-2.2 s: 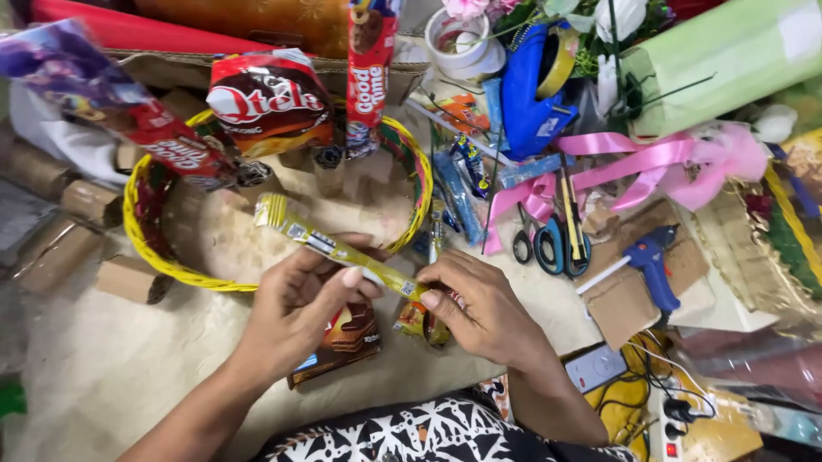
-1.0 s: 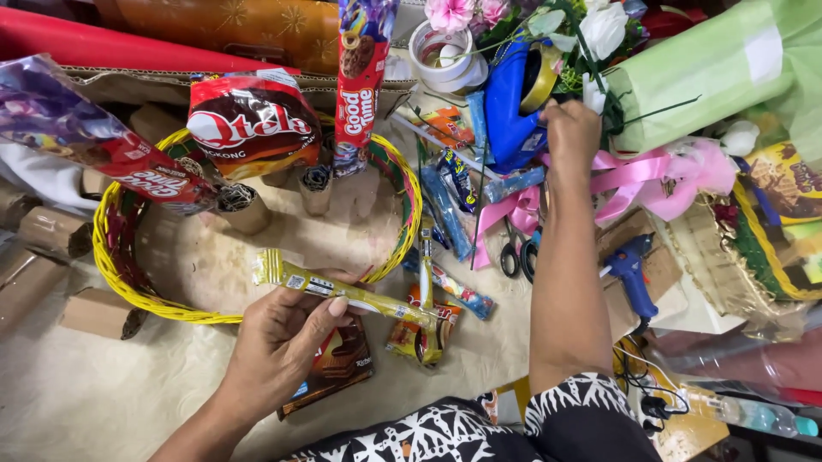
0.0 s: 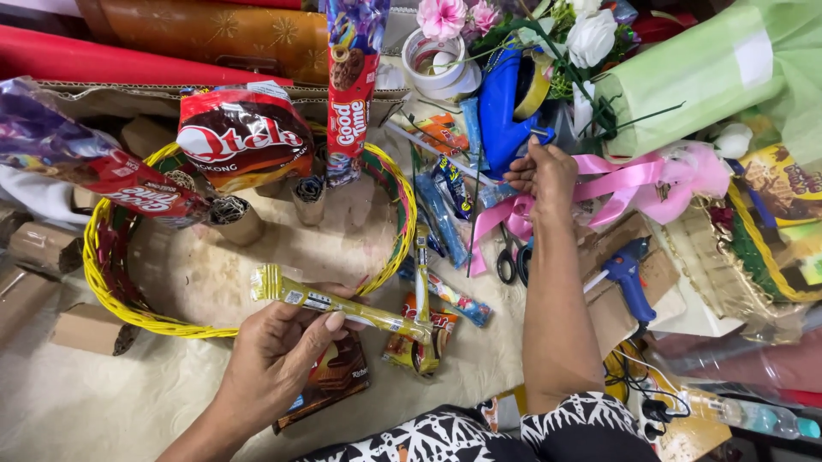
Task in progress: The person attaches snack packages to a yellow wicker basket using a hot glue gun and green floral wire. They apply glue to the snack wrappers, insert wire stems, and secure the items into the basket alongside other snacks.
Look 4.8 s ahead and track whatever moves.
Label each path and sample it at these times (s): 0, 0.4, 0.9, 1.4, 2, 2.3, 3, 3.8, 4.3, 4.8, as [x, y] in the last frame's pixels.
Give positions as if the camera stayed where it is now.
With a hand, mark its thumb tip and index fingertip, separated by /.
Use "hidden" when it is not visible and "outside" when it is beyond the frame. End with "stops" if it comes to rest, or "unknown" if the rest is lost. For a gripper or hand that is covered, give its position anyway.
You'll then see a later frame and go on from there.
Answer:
long yellow wafer stick packet: [343, 308] [343, 309] [341, 305] [326, 296] [318, 290] [322, 294] [325, 292] [323, 288] [315, 300] [301, 297]
left hand: [336, 320]/[352, 297] [338, 319]/[356, 323] [331, 316]/[347, 294] [307, 297]/[320, 266] [318, 296]/[326, 268] [319, 298]/[326, 271] [323, 295]/[329, 269] [325, 302]/[319, 282] [310, 309]/[305, 290] [292, 297]/[294, 276]
right hand: [528, 137]/[523, 156] [532, 140]/[526, 159] [528, 153]/[530, 166] [458, 249]/[444, 263] [348, 311]/[371, 335] [343, 302]/[366, 331] [337, 296]/[355, 324] [335, 299]/[354, 319] [337, 308]/[375, 319] [344, 301]/[366, 304]

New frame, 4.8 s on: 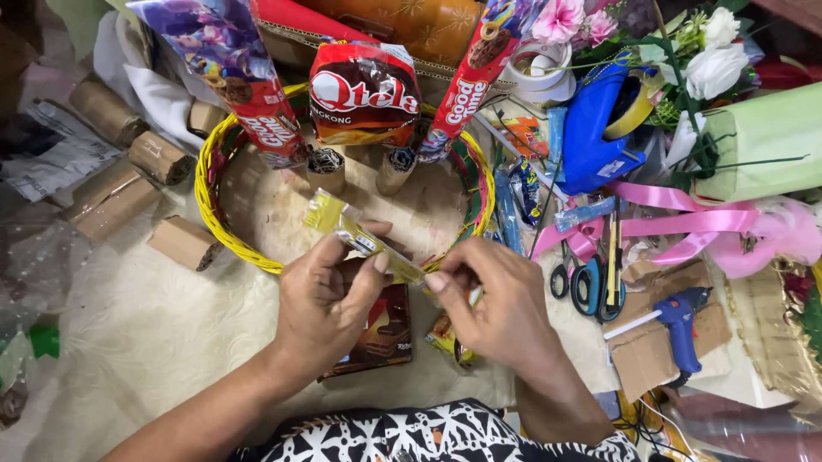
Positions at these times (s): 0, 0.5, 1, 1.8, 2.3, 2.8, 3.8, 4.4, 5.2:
long yellow wafer stick packet: [389, 259] [365, 237] [379, 247] [423, 277] [439, 279] [444, 264] [450, 268] [446, 252] [444, 251]
blue hot glue gun: [678, 313] [678, 313] [678, 313] [678, 313] [679, 309] [737, 348] [498, 305] [547, 325] [519, 321]
left hand: [381, 258]/[386, 238] [363, 241]/[358, 217] [372, 247]/[380, 232] [389, 276]/[409, 265] [412, 288]/[421, 267] [407, 278]/[419, 260] [418, 290]/[430, 273] [398, 273]/[408, 252] [404, 274]/[411, 249]
right hand: [432, 272]/[447, 281] [420, 278]/[404, 249] [440, 287]/[418, 249] [671, 321]/[678, 285] [677, 350]/[701, 329] [711, 367]/[725, 360] [502, 338]/[510, 297] [543, 357]/[550, 358] [526, 353]/[523, 343]

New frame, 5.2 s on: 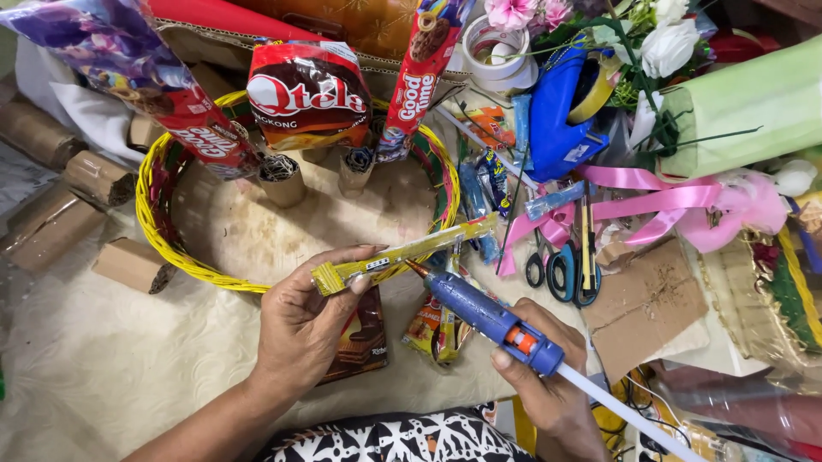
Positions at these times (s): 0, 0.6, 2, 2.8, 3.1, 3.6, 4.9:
long yellow wafer stick packet: [406, 253] [404, 254] [410, 256] [404, 250] [411, 256] [401, 255] [387, 247]
blue hot glue gun: [488, 318] [514, 311] [488, 316] [602, 306] [491, 325] [492, 315] [654, 294]
left hand: [365, 280]/[372, 253] [362, 281]/[369, 253] [369, 285]/[377, 259] [356, 275]/[364, 247] [366, 282]/[376, 254] [354, 277]/[366, 254] [331, 264]/[339, 238]
right hand: [495, 351]/[496, 340] [514, 342]/[521, 346] [496, 348]/[501, 324] [582, 331]/[589, 336] [503, 350]/[506, 313] [501, 347]/[516, 301] [548, 242]/[544, 239]

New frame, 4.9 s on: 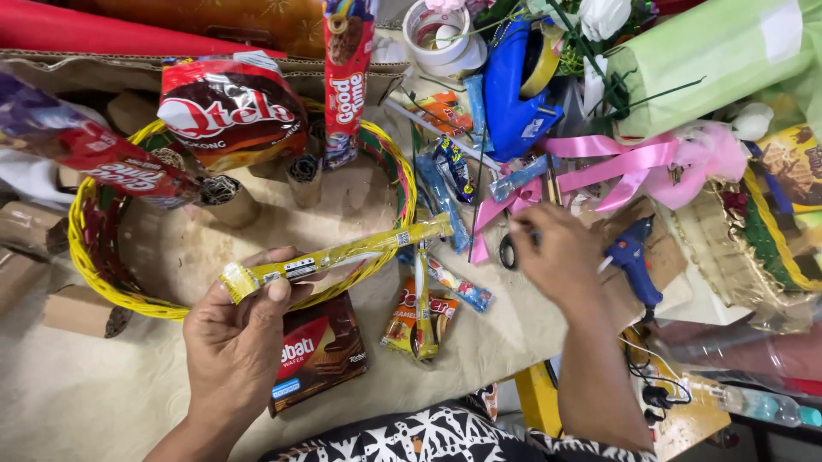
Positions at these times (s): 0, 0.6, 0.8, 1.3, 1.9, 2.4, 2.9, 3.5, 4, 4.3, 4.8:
long yellow wafer stick packet: [342, 255] [331, 255] [335, 257] [335, 260] [324, 257] [329, 264] stops
green floral wire stem: [477, 199] [497, 173] [506, 161] [439, 225] [419, 218] [396, 261] [394, 264] [389, 265] [386, 267] stops
left hand: [282, 284]/[290, 254] [267, 277]/[280, 253] [263, 273]/[280, 248] [264, 266]/[274, 267] [243, 258]/[245, 269] [254, 267]/[278, 248] [260, 269]/[280, 249] [255, 270]/[279, 250] stops
right hand: [513, 224]/[511, 221] [524, 206]/[513, 210] [553, 212]/[538, 209] [488, 259]/[473, 250] [479, 245]/[468, 236] [472, 265]/[453, 251] [470, 268]/[453, 249] [465, 268]/[447, 245] [463, 273]/[446, 242] [460, 273]/[457, 269] [463, 274]/[465, 276]

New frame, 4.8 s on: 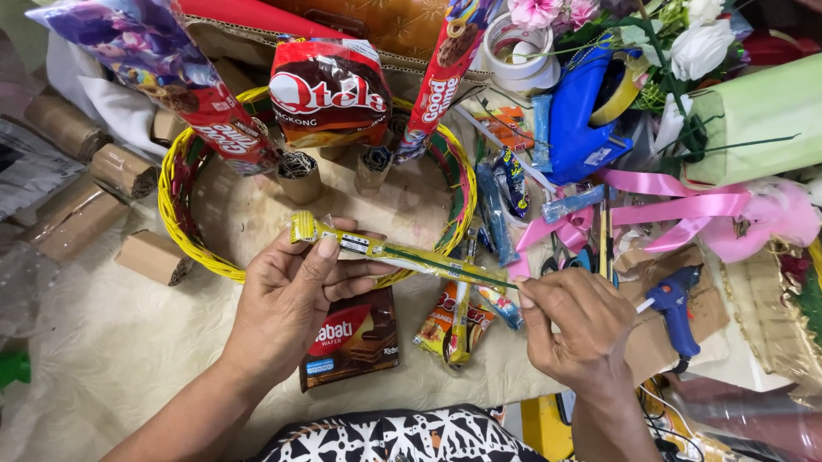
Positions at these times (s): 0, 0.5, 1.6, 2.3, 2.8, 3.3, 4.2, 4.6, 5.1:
long yellow wafer stick packet: [401, 255] [399, 256] [399, 256] [399, 257] [399, 271] [379, 252] [334, 235] [336, 236] [351, 248]
green floral wire stem: [455, 268] [455, 270] [450, 268] [449, 269] [446, 292] [424, 282] [375, 273] [374, 275] [391, 305]
left hand: [330, 241]/[353, 227] [330, 243]/[353, 228] [334, 257]/[354, 235] [332, 254]/[352, 234] [340, 257]/[358, 219] [409, 309]/[420, 290] [393, 292]/[390, 254] [391, 293]/[392, 259] [389, 300]/[394, 266]
right hand: [523, 288]/[524, 291] [524, 288]/[528, 288] [512, 280]/[509, 278] [513, 281]/[508, 279] [500, 312]/[476, 296] [478, 315]/[456, 316] [429, 312]/[412, 292] [420, 328]/[405, 306] [651, 143]/[649, 134]

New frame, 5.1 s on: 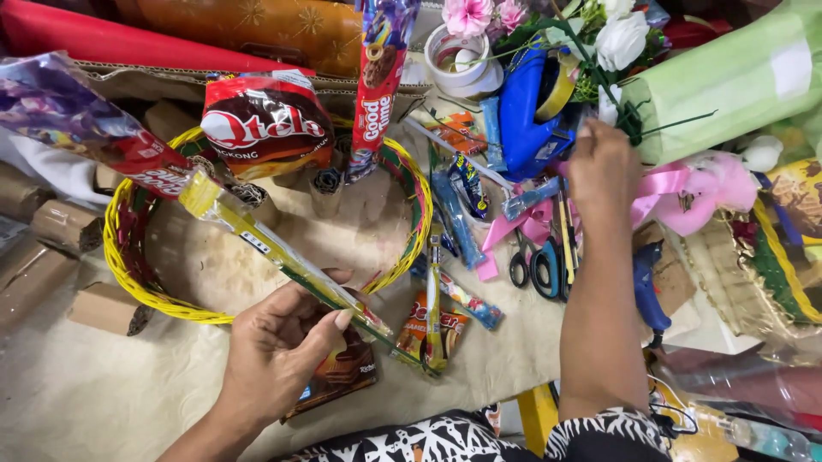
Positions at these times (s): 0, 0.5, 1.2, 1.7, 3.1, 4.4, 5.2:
long yellow wafer stick packet: [302, 269] [305, 271] [309, 273] [309, 272] [285, 242] [267, 244] [260, 243]
green floral wire stem: [349, 321] [351, 319] [356, 320] [356, 322] [354, 287] [328, 268] [328, 269]
left hand: [346, 316]/[349, 281] [348, 318]/[354, 287] [351, 322]/[359, 290] [351, 321]/[358, 288] [355, 288]/[352, 271] [342, 271]/[338, 248] [341, 272]/[336, 268]
right hand: [586, 131]/[583, 122] [561, 115]/[563, 136] [568, 142]/[560, 149] [549, 144]/[548, 158] [455, 341]/[430, 339] [397, 322]/[372, 302] [395, 307]/[374, 288]

